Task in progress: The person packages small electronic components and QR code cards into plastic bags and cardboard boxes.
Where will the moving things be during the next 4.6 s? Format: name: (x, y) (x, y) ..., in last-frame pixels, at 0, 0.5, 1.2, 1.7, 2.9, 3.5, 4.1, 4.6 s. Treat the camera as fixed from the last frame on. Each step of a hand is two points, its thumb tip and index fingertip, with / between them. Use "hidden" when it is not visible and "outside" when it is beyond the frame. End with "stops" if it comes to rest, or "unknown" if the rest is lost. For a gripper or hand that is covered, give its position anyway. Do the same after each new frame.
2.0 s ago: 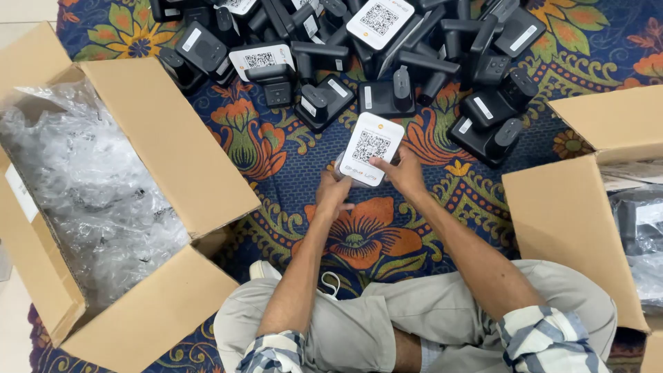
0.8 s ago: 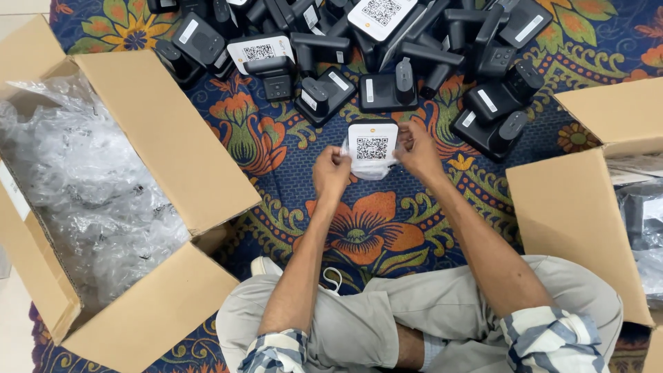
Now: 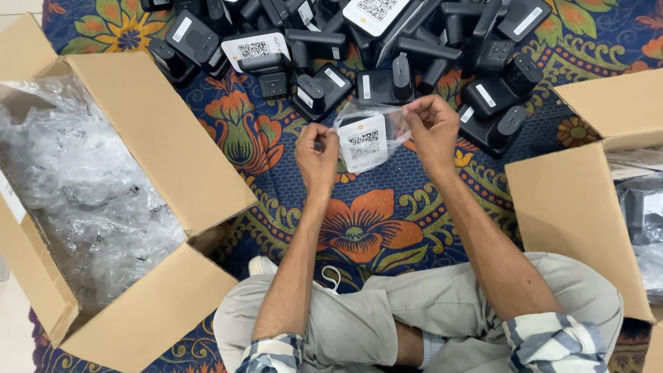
black QR code stand with white face: (364, 144) (364, 147) (366, 153) (368, 157) (369, 158) (351, 137) (355, 139) (360, 146)
left hand: (332, 130)/(330, 136) (333, 132)/(336, 135) (351, 166)/(346, 140) (337, 164)/(337, 159) (337, 169)/(338, 165) (323, 140)/(344, 138) (319, 131)/(340, 129) (309, 124)/(335, 117)
right hand: (406, 110)/(409, 110) (397, 124)/(395, 120) (406, 112)/(390, 114) (373, 147)/(394, 116) (389, 136)/(383, 122) (384, 136)/(381, 120) (374, 143)/(379, 129) (388, 135)/(380, 123)

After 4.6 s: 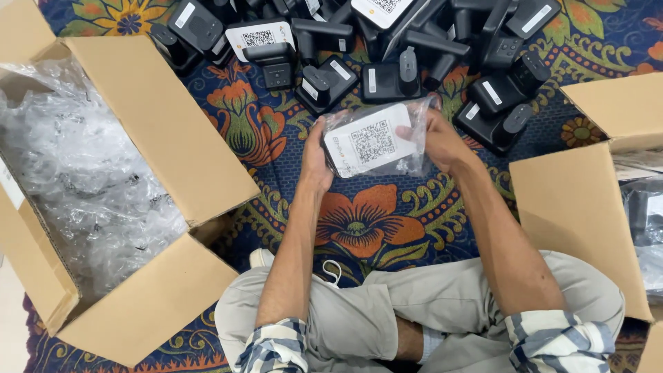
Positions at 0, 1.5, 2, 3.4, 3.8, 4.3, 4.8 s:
black QR code stand with white face: (370, 141) (375, 151) (368, 165) (360, 140) stops
clear plastic bag: (380, 139) (382, 146) (371, 154) (366, 127) (366, 129) (366, 127) (365, 136)
left hand: (320, 118)/(346, 112) (375, 162)/(322, 129) (366, 151)/(362, 130) (345, 127)/(337, 100) (340, 128)/(329, 120) (339, 138)/(353, 109) (333, 134)/(327, 130)
right hand: (398, 132)/(391, 120) (386, 141)/(392, 127) (373, 150)/(363, 134) (395, 118)/(411, 95) (402, 103)/(401, 98) (398, 112)/(395, 109) (400, 112)/(393, 109)

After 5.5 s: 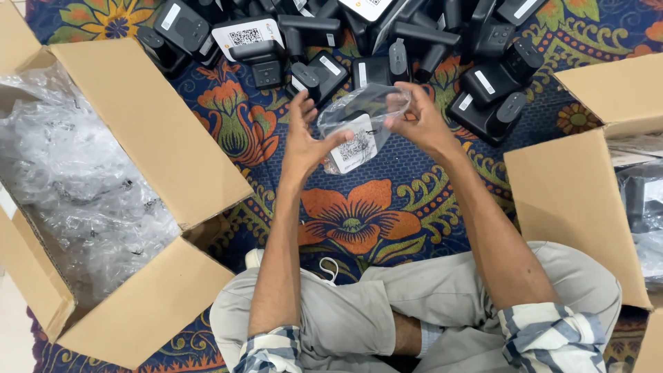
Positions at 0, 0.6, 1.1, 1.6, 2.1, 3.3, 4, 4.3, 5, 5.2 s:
black QR code stand with white face: (352, 144) (363, 153) (365, 161) (369, 159) (372, 164) (374, 173) (366, 172) (367, 175) (410, 169) (465, 186)
clear plastic bag: (360, 126) (369, 139) (367, 146) (365, 144) (370, 149) (374, 169) (366, 168) (367, 172) (408, 165) (460, 182)
left hand: (350, 135)/(306, 92) (354, 131)/(359, 136) (362, 134)/(360, 133) (360, 135)/(360, 134) (367, 135)/(367, 133) (371, 167)/(371, 147) (367, 155)/(364, 156) (371, 150)/(367, 151) (394, 193)/(383, 146) (445, 203)/(434, 140)
right hand: (385, 121)/(396, 86) (381, 131)/(381, 120) (376, 131)/(379, 127) (382, 140)/(372, 121) (377, 138)/(376, 127) (383, 137)/(376, 129) (369, 169)/(368, 150) (365, 170)/(366, 144) (415, 159)/(423, 132) (475, 165)/(476, 132)

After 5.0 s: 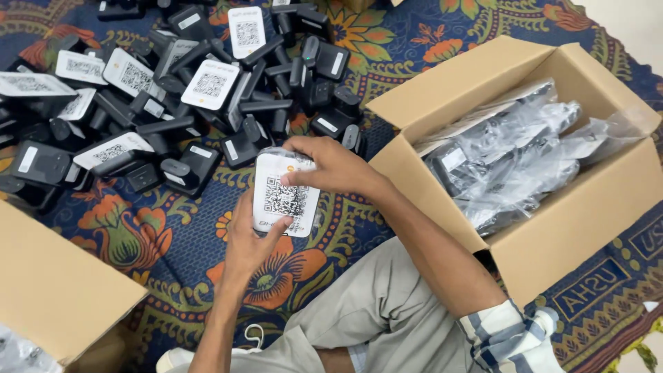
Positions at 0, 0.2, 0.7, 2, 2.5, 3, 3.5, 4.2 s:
black QR code stand with white face: (286, 193) (326, 188) (460, 128) (526, 108) (503, 122) (499, 124) (509, 114) (512, 122)
clear plastic bag: (286, 191) (327, 187) (460, 128) (526, 106) (506, 121) (502, 123) (511, 112) (514, 120)
left hand: (289, 218)/(262, 184) (320, 207)/(293, 164) (436, 133)/(427, 114) (499, 142)/(514, 89) (470, 151)/(478, 108) (470, 149)/(470, 114) (453, 128)/(451, 108) (358, 150)/(351, 130)
right hand: (284, 184)/(284, 161) (320, 169)/(315, 146) (465, 93)/(460, 87) (501, 141)/(503, 110) (498, 148)/(507, 111) (493, 144)/(498, 121) (494, 121)/(509, 98) (361, 147)/(356, 128)

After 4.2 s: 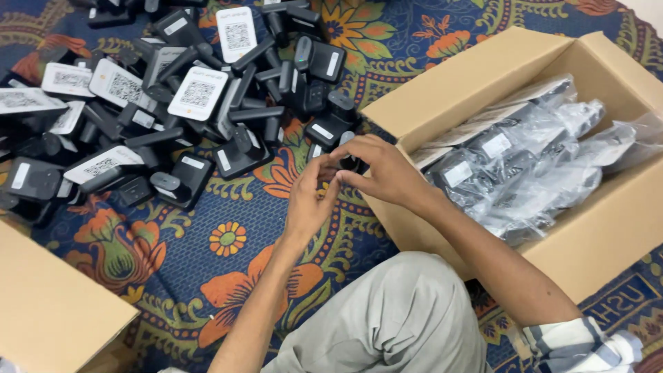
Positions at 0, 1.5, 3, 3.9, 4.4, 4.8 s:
black QR code stand with white face: (182, 179) (218, 161) (245, 220) (243, 219) (253, 229) (253, 229)
left hand: (340, 178)/(333, 157) (172, 210)/(121, 197) (252, 214)/(205, 208) (198, 236)/(175, 216) outside outside
right hand: (341, 178)/(335, 157) (207, 173)/(202, 151) (257, 210)/(240, 204) (199, 244)/(181, 233) (86, 342)/(50, 325) (70, 336)/(39, 324)

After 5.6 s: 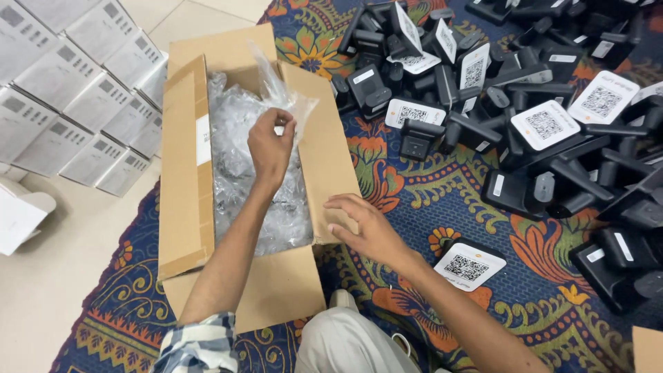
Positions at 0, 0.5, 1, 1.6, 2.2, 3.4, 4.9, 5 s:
clear plastic bag: (280, 93) (410, 205) (499, 241) (504, 265) (522, 288) (497, 221) (502, 239) (511, 246)
left hand: (292, 121)/(288, 119) (401, 208)/(388, 181) (474, 261)/(480, 266) (486, 246)/(484, 239) (529, 293)/(514, 254) (470, 243)/(470, 228) (467, 251)/(465, 250) (468, 251)/(465, 247)
right hand: (331, 229)/(326, 207) (423, 245)/(428, 214) (528, 265)/(528, 260) (514, 267)/(524, 253) (510, 264)/(514, 256) (541, 251)/(540, 245) (532, 260)/(549, 263) (529, 263)/(541, 249)

